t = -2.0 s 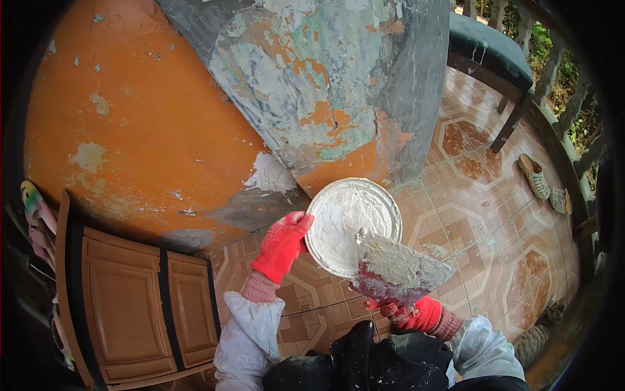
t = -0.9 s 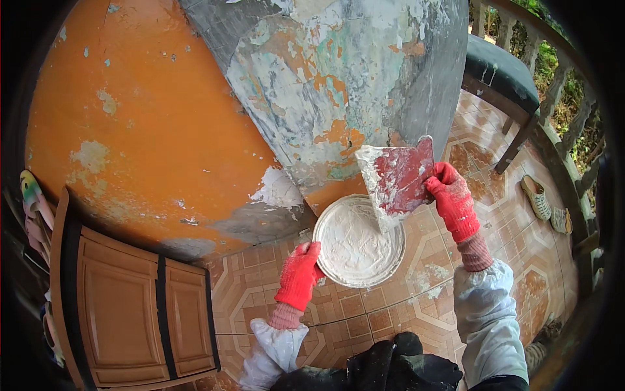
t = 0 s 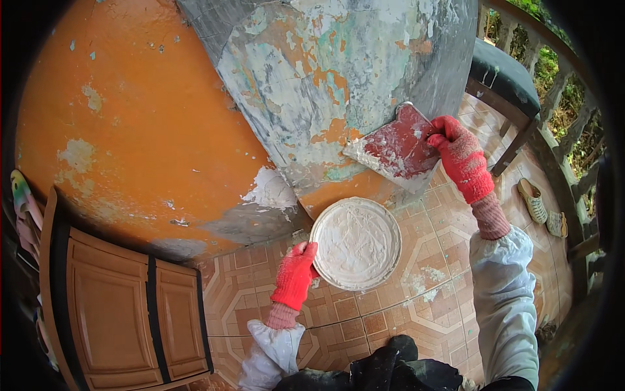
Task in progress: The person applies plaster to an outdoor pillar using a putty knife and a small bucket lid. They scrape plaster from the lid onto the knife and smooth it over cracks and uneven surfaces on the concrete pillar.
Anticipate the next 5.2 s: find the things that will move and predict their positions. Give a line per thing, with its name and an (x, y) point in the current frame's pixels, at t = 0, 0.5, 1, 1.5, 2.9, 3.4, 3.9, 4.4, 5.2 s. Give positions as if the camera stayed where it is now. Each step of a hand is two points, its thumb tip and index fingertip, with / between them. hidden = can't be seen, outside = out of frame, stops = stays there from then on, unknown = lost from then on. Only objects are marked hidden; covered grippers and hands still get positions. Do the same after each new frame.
round white bucket lid with plaster: (355, 243) (356, 245) (358, 245) (354, 250) (357, 261) (360, 256) (355, 257) (322, 272) (358, 269)
wide red putty knife: (397, 148) (410, 132) (412, 136) (418, 146) (402, 143) (413, 134) (404, 147) (415, 224) (437, 196)
left hand: (312, 246)/(319, 246) (310, 246)/(319, 245) (310, 249)/(318, 246) (306, 253)/(315, 250) (306, 265)/(314, 259) (309, 262)/(317, 257) (303, 264)/(310, 260) (277, 283)/(286, 280) (314, 285)/(322, 284)
right hand: (431, 141)/(431, 129) (450, 130)/(448, 114) (452, 136)/(447, 122) (464, 148)/(460, 132) (445, 151)/(451, 141) (456, 141)/(459, 130) (449, 171)/(457, 161) (455, 240)/(458, 231) (461, 214)/(466, 208)

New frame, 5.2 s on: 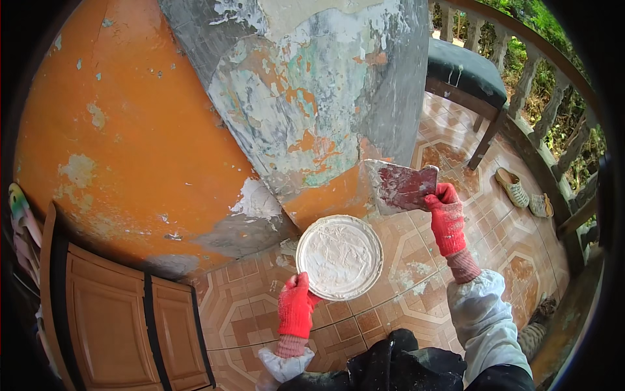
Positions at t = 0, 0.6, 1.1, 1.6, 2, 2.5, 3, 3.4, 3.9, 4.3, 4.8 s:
round white bucket lid with plaster: (339, 258) (346, 253) (349, 247) (347, 242) (349, 245) (350, 248) (352, 249) (350, 251) (343, 260) (318, 290) (264, 346)
wide red putty knife: (400, 186) (394, 170) (395, 164) (392, 155) (393, 158) (401, 174) (403, 173) (404, 169) (404, 158) (403, 183) (516, 181)
left hand: (301, 276)/(309, 276) (310, 273)/(315, 272) (313, 267)/(318, 266) (311, 264)/(315, 261) unknown
right hand: (424, 198)/(428, 192) (415, 174)/(416, 173) (417, 169)/(419, 166) (417, 163)/(419, 159) (418, 163)/(421, 160) (422, 177)/(424, 173) (424, 176)/(427, 172) (425, 174)/(428, 170) (428, 172)/(431, 169) (431, 195)/(434, 194) (542, 223)/(550, 220)

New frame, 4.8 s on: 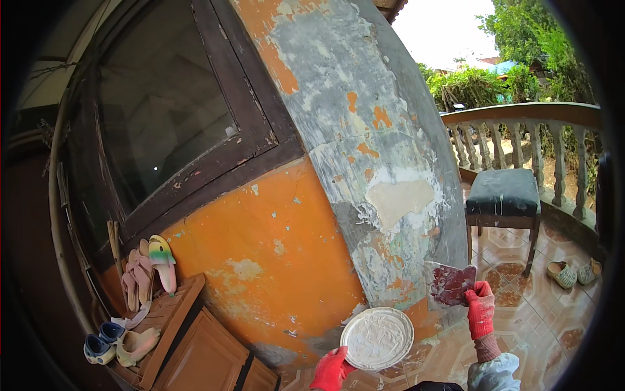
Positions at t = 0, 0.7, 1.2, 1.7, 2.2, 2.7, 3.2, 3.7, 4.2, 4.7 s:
round white bucket lid with plaster: (377, 338) (397, 315) (431, 265) (477, 163) (488, 149) (503, 159) (501, 172) (496, 169) (483, 209) (457, 240)
wide red putty knife: (449, 284) (453, 279) (478, 249) (505, 133) (506, 101) (515, 121) (505, 141) (497, 145) (488, 191) (466, 229)
left hand: (344, 352)/(352, 350) (358, 325)/(367, 322) (404, 275)/(408, 275) (469, 179)/(469, 184) (494, 171)/(496, 177) (503, 177)/(500, 185) (495, 191)/(489, 199) (479, 185)/(479, 192) (462, 215)/(461, 223) (435, 249)/(436, 253)
right hand: (468, 294)/(470, 292) (483, 279)/(480, 278) (502, 249)/(498, 242) (525, 138)/(517, 118) (522, 96)/(521, 100) (532, 118)/(526, 115) (524, 133)/(519, 133) (516, 141)/(511, 141) (506, 178)/(503, 180) (488, 215)/(482, 203)

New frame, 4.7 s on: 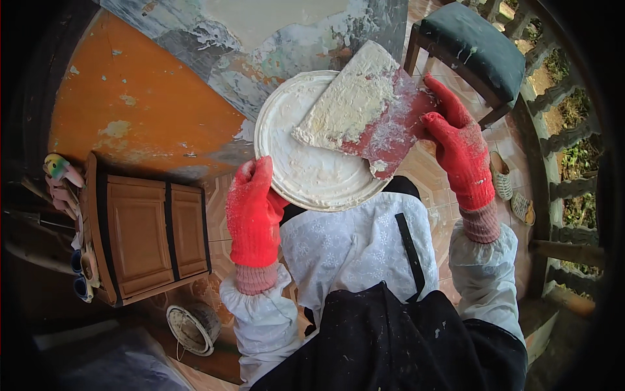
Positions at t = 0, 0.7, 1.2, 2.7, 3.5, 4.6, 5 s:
round white bucket lid with plaster: (326, 141) (342, 138) (409, 102) outside outside outside outside
wide red putty knife: (367, 112) (369, 125) (505, 76) hidden hidden hidden hidden
left hand: (262, 161)/(270, 161) (296, 148)/(301, 147) (306, 127)/(311, 125) (90, 79)/(145, 47) (107, 62)/(160, 33) (98, 78)/(146, 51) (97, 113)/(150, 80)
right hand: (427, 118)/(430, 79) (421, 137)/(404, 117) (553, 131)/(562, 97) unknown

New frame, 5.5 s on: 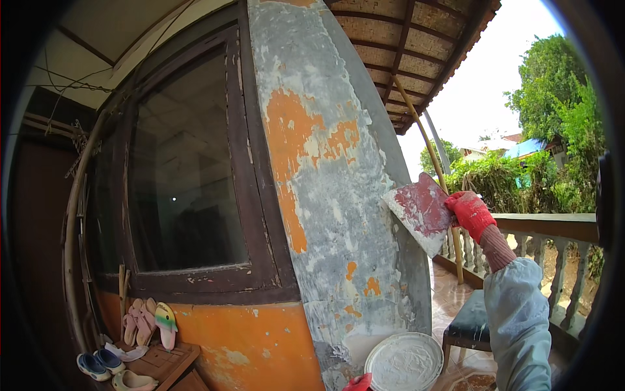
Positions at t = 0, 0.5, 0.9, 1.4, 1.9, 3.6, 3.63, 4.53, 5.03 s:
round white bucket lid with plaster: (403, 364) (405, 367) (401, 360) (403, 354) (406, 352) (407, 354) (407, 354) (395, 345) (406, 347)
wide red putty knife: (420, 210) (421, 203) (411, 216) (411, 216) (415, 210) (417, 223) (417, 223) (422, 330) (423, 307)
left hand: (364, 380)/(374, 378) (367, 381)/(376, 378) (364, 374)/(371, 372) (369, 368)/(374, 366) (370, 365)/(376, 365) (372, 367)/(377, 366) (372, 367)/(377, 366) (372, 358)/(374, 357) (376, 358)/(379, 358)
right hand: (446, 202)/(445, 206) (448, 197)/(446, 202) (435, 206)/(433, 210) (435, 210)/(436, 210) (436, 214)/(439, 212) (438, 225)/(437, 224) (439, 225)/(438, 224) (450, 325)/(439, 317) (442, 304)/(441, 296)

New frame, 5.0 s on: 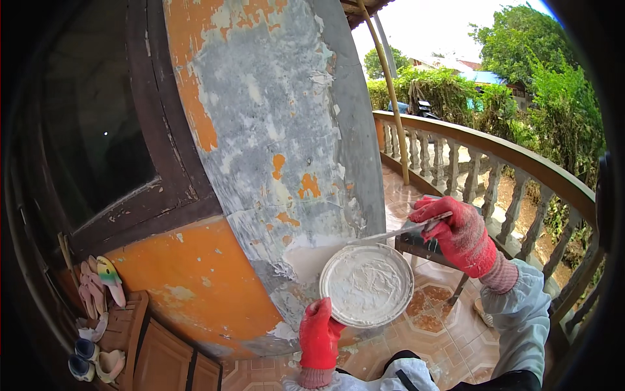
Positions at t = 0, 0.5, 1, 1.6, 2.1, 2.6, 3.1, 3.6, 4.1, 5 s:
round white bucket lid with plaster: (366, 284) (363, 276) (356, 283) (337, 303) (335, 311) (338, 305) (338, 302) (342, 301) (346, 283) (350, 284)
wide red putty knife: (395, 233) (361, 67) (366, 101) (334, 132) (355, 91) (371, 88) (366, 79) (373, 78) (399, 86) (321, 111)
left hand: (325, 303)/(329, 301) (320, 296)/(325, 292) (312, 301)/(317, 299) (293, 330)/(298, 326) (290, 343)/(294, 336) (291, 334)/(295, 330) (294, 332)/(296, 327) (297, 329)/(301, 325) (300, 310)/(304, 304) (309, 310)/(313, 309)
right hand: (426, 229)/(424, 216) (371, 32)/(375, 24) (387, 71)/(391, 76) (371, 131)/(368, 136) (395, 104)/(393, 108) (405, 99)/(402, 105) (401, 86)/(397, 90) (410, 85)/(409, 88) (426, 113)/(431, 107) (346, 159)/(338, 148)

